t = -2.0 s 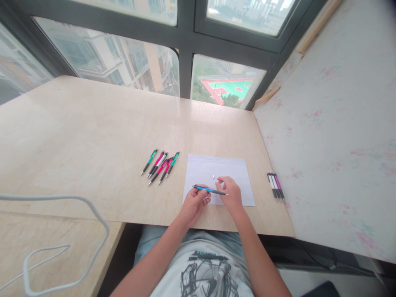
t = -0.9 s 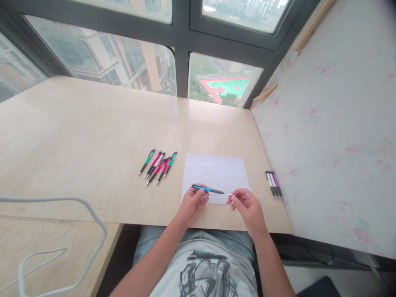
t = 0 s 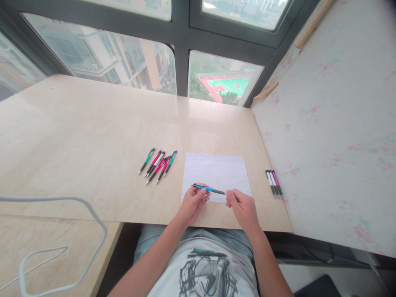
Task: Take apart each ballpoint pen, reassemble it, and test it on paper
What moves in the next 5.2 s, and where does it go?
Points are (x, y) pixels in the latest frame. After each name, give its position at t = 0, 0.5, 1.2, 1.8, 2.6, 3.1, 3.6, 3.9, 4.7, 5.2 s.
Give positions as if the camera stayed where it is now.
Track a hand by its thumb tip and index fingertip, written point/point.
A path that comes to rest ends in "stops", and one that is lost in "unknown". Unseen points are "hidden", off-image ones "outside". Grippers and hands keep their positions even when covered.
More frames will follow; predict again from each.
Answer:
blue ballpoint pen: (210, 190) (209, 189) (208, 194) (222, 188) (230, 184) (232, 183) (231, 185) (231, 184) (214, 168) (204, 166)
silver pen tip: (226, 194) (224, 193) (211, 215) (213, 207) (216, 196) (219, 195) (219, 196) (218, 195) (200, 163) hidden
left hand: (206, 190)/(206, 188) (206, 190)/(206, 188) (209, 191)/(209, 191) (214, 200)/(215, 199) (187, 185)/(189, 185) (185, 184)/(188, 183) (185, 183)/(188, 183) (185, 183)/(188, 183) (192, 187)/(193, 178) (192, 187)/(194, 178)
right hand: (229, 193)/(229, 205) (226, 192)/(226, 198) (220, 191)/(217, 193) (231, 181)/(233, 173) (235, 181)/(243, 170) (237, 181)/(245, 170) (236, 181)/(241, 172) (235, 181)/(242, 173) (212, 162)/(204, 164) (195, 161)/(194, 166)

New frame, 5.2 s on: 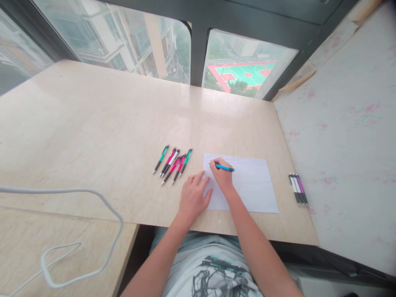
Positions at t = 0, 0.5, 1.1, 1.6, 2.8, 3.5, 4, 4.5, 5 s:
blue ballpoint pen: (223, 167) (221, 167) (223, 167) (223, 167) (263, 187) (264, 187) (265, 188) (265, 185) (289, 185)
silver pen tip: hidden hidden hidden hidden (246, 191) (246, 193) (249, 197) (253, 197) hidden
left hand: (210, 190)/(211, 180) (210, 190)/(211, 179) (210, 189)/(210, 180) (210, 189)/(210, 179) (217, 190)/(220, 180) stops
right hand: (213, 161)/(211, 166) (213, 161)/(211, 166) (215, 161)/(213, 166) (214, 162)/(213, 167) (261, 191)/(266, 177) (262, 192)/(282, 180) (264, 193)/(280, 180) (264, 191)/(271, 177) (296, 195)/(291, 191)

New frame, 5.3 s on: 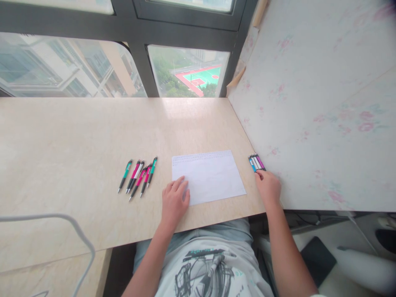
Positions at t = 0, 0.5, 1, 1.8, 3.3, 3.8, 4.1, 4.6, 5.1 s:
left hand: (187, 191)/(189, 183) (187, 191)/(189, 184) (187, 191)/(189, 183) (187, 191)/(189, 184) (187, 191)/(190, 184) (186, 191)/(189, 183) (183, 194)/(185, 186) (153, 187)/(153, 180) (155, 176)/(153, 172)
right hand: (259, 175)/(256, 173) (257, 175)/(257, 174) (257, 174)/(258, 174) (258, 172)/(258, 173) (258, 173)/(258, 172) (220, 182)/(218, 179) (210, 187)/(209, 182) stops

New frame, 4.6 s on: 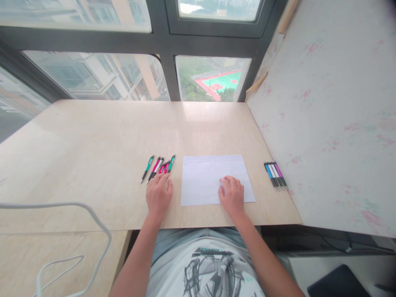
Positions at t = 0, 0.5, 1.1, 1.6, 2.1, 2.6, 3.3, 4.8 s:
teal ballpoint pen: (171, 165) (171, 165) (182, 169) (202, 185) (202, 188) (203, 190) (206, 204) (210, 198)
black rubber pen grip: hidden hidden (184, 178) (210, 189) (211, 192) (213, 191) (213, 198) hidden
left hand: (169, 181)/(170, 174) (171, 171)/(170, 168) (184, 173)/(183, 172) (206, 189)/(205, 186) (204, 189)/(205, 188) (206, 192)/(207, 190) (210, 206)/(215, 204) (206, 196)/(208, 211)
right hand: (222, 187)/(220, 182) (222, 187)/(220, 181) (220, 187)/(219, 178) (218, 190)/(214, 199) (218, 189)/(217, 194) (220, 188)/(221, 198) (217, 189)/(222, 207) (217, 189)/(220, 207)

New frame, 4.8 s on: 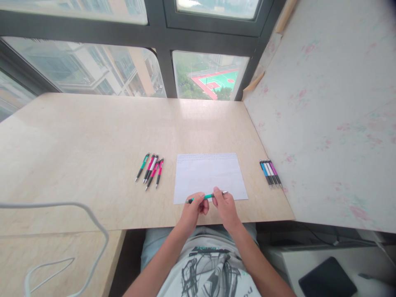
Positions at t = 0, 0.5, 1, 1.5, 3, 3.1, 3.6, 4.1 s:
teal ballpoint pen: (207, 196) (205, 197) (200, 202) (198, 195) (195, 197) (194, 196) (196, 195) (199, 211)
black rubber pen grip: hidden (216, 193) (210, 197) (208, 194) (207, 196) (206, 195) (205, 195) (210, 199)
left hand: (203, 194)/(205, 210) (206, 195)/(205, 211) (205, 197)/(203, 212) (198, 188)/(203, 204) (201, 193)/(206, 196) (200, 191)/(205, 195) (200, 190)/(204, 194) (208, 210)/(214, 207)
right hand: (214, 188)/(217, 205) (221, 186)/(222, 207) (215, 190)/(218, 208) (215, 190)/(213, 204) (213, 190)/(215, 206) (214, 191)/(215, 206) (212, 196)/(220, 206) (212, 189)/(219, 206)

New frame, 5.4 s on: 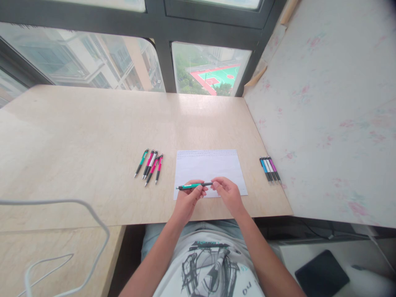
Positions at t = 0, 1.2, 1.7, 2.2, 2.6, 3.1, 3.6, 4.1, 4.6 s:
teal ballpoint pen: (195, 186) (190, 178) stops
silver pen tip: hidden (220, 167) (202, 164) (203, 161) stops
black rubber pen grip: (207, 184) (201, 176) (202, 178) (202, 178) (202, 178) (208, 175) (208, 162) (205, 162) (203, 163)
left hand: (202, 188)/(203, 183) (197, 179)/(197, 177) (195, 181)/(196, 178) (195, 180)/(196, 177) (196, 181)/(197, 178) (193, 180)/(194, 176) (192, 179)/(193, 176) (193, 179)/(194, 176) (195, 181)/(195, 177)
right hand: (214, 184)/(212, 183) (221, 171)/(219, 170) (204, 165)/(202, 165) (203, 162)/(202, 160) (212, 170)/(208, 175) (213, 176)/(213, 176) (213, 165)/(211, 164) (207, 165)/(207, 167) (214, 171)/(213, 172)

